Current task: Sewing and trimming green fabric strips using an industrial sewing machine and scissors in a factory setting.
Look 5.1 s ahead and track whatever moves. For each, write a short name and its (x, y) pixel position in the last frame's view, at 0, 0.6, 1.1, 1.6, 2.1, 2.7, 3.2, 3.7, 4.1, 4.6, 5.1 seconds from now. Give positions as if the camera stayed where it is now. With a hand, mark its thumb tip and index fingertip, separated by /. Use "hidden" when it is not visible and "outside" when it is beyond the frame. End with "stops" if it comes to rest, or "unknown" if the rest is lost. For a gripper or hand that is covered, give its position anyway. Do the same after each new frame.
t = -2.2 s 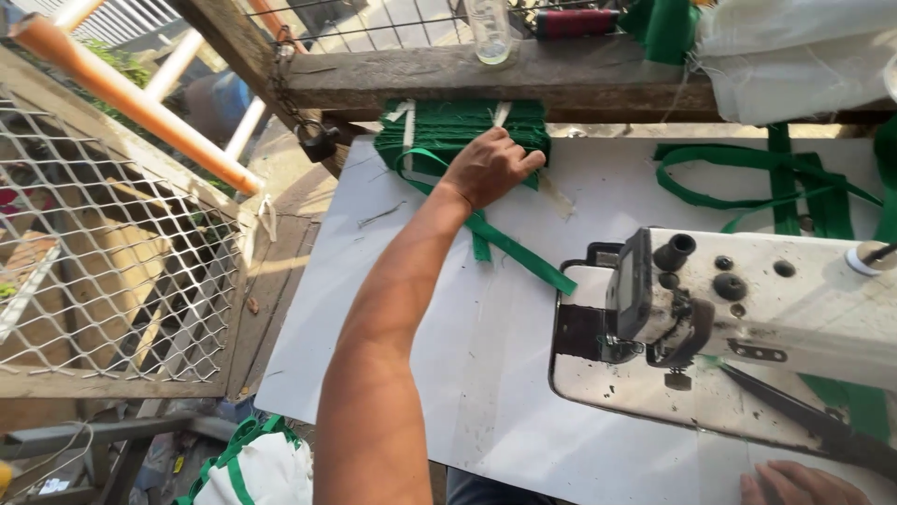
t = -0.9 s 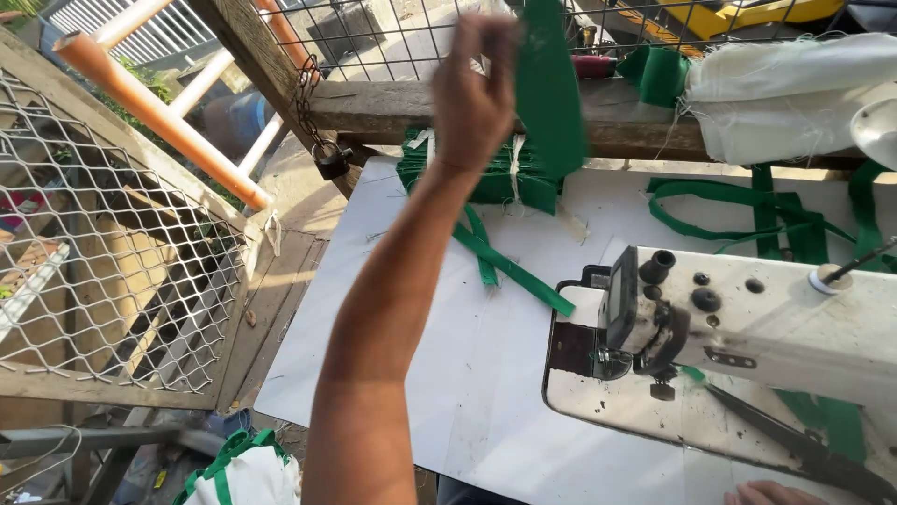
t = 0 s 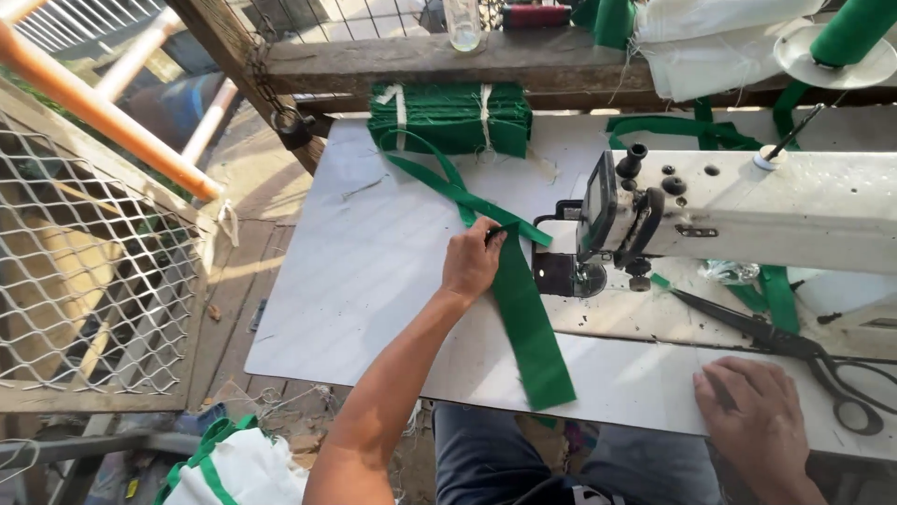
wide green fabric strip: (528, 320) (509, 308) (538, 320) (530, 310) stops
green zipper strip: hidden hidden hidden (613, 366) (549, 379) (488, 345) (549, 384) (555, 389) (542, 378) (533, 384) hidden
black scissors: (778, 341) (778, 341) (778, 341) (778, 341) (778, 341) (778, 341) (799, 354) (719, 470) (680, 467) (685, 466) (774, 344)
left hand: (503, 233)/(497, 231) (485, 229)/(471, 201) (561, 341)/(552, 305) (616, 355)/(605, 326) (524, 289)/(519, 305) (427, 255)/(421, 257) (548, 390)/(554, 394) (558, 389)/(563, 395) (551, 378)/(559, 389) (550, 381)/(556, 391) (535, 417)/(526, 422)
right hand: (702, 376)/(708, 371) (523, 435)/(525, 386) (706, 242)/(715, 221) (645, 434)/(641, 409) (588, 477)/(570, 472) (577, 471)/(565, 461) (868, 425)/(856, 379) outside outside outside (788, 416)/(812, 379)

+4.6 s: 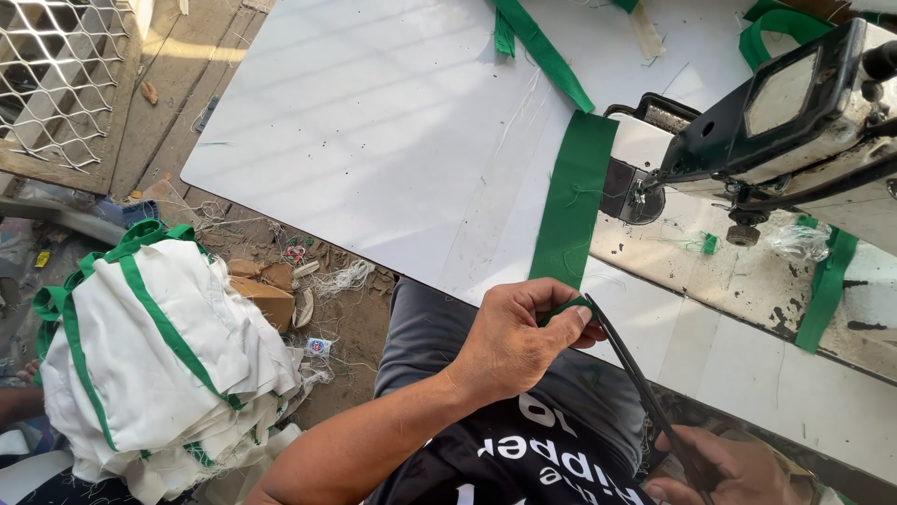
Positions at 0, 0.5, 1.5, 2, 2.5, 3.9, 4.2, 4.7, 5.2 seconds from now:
wide green fabric strip: (572, 208) (572, 208) (574, 227) (575, 228) (566, 229) (622, 241) (622, 241) (622, 241) (617, 249)
green zipper strip: (566, 307) hidden hidden (540, 339) (486, 315) (565, 280) (581, 280) (577, 287) (583, 294)
black scissors: (656, 414) (801, 331) (814, 310) stops
left hand: (590, 311)/(593, 323) (551, 341)/(535, 342) (539, 326)/(531, 325) (564, 345)/(561, 344) (545, 252)/(556, 240) (530, 173)/(542, 164) (600, 134)/(595, 126) (594, 132)/(597, 124) (594, 195)/(600, 166)
right hand: (652, 483)/(658, 449) (765, 395)/(802, 368) (539, 261)/(567, 195) (584, 313)/(579, 277) (579, 250)/(601, 215) (582, 377)/(574, 379) (582, 364)/(570, 340) (578, 339)/(572, 319) (580, 341)/(577, 327)

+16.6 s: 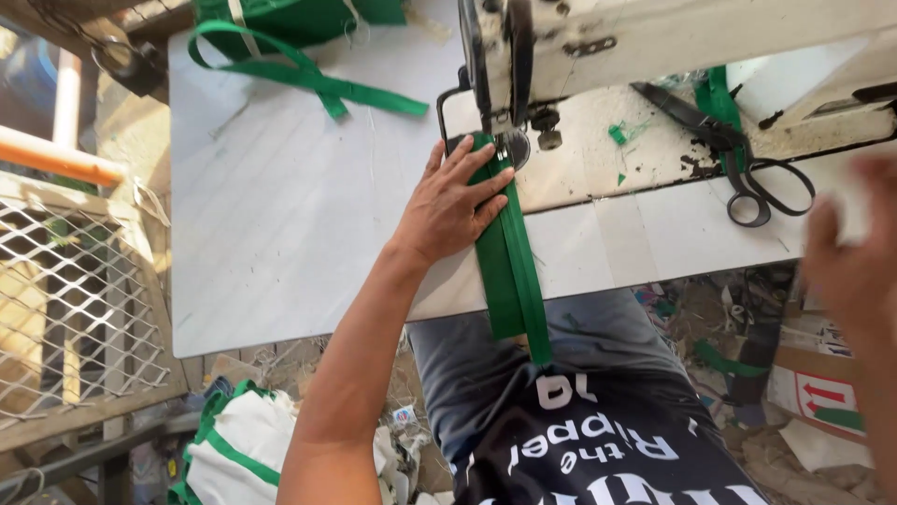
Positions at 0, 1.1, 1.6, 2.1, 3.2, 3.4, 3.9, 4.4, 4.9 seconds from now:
wide green fabric strip: (491, 252) (498, 240) (496, 243) (505, 248) (493, 222) (496, 218) (492, 186) (486, 170) (472, 143)
green zipper strip: (521, 255) (532, 273) (531, 280) (536, 271) (528, 268) (527, 255) (521, 221) (512, 205) (512, 187)
left hand: (505, 201)/(515, 175) (541, 332)/(501, 359) (541, 334)/(534, 367) (530, 268)/(512, 208) (514, 251)/(512, 211) (513, 241)/(511, 200) (506, 209)/(506, 173) (487, 211)/(507, 193) (494, 206)/(505, 187)

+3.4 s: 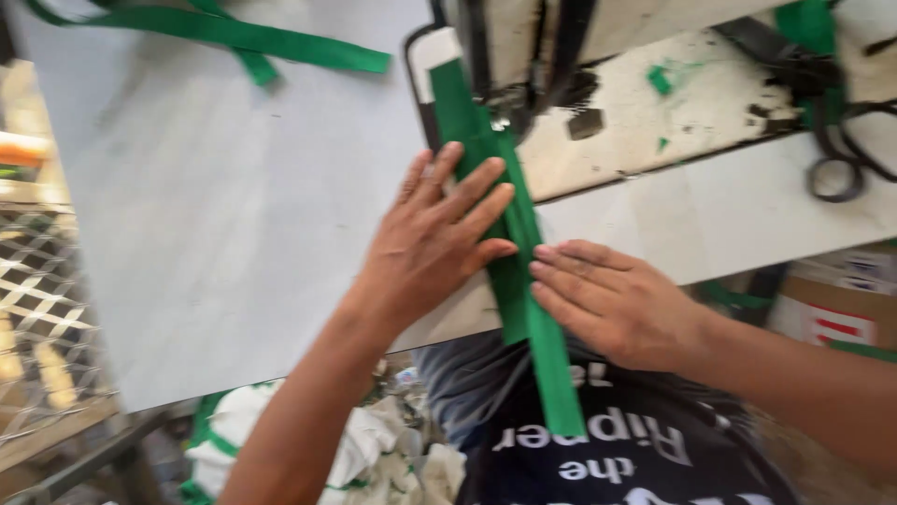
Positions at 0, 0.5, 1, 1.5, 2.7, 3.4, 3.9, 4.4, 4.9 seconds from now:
wide green fabric strip: (488, 217) (479, 174) (470, 153) (446, 117) (430, 83) (453, 151) (436, 118) (429, 79) (429, 73)
green zipper strip: (533, 267) (522, 221) (509, 199) (507, 174) (479, 105) (499, 179) (481, 146) (464, 77) (467, 66)
left hand: (512, 246)/(506, 191) (501, 205)/(497, 154) (476, 209)/(500, 185) (484, 203)/(498, 176) (469, 181)/(481, 159) (502, 217)/(476, 211) (488, 204)/(471, 214) (484, 167)/(485, 170) (467, 158)/(455, 183)
right hand: (563, 309)/(535, 290) (553, 254)/(525, 248) (540, 240)/(516, 230) (522, 226)/(505, 210) (530, 195)/(506, 181) (516, 194)/(512, 191) (512, 189)/(511, 192) (511, 172)/(506, 157) (518, 144)/(515, 147)

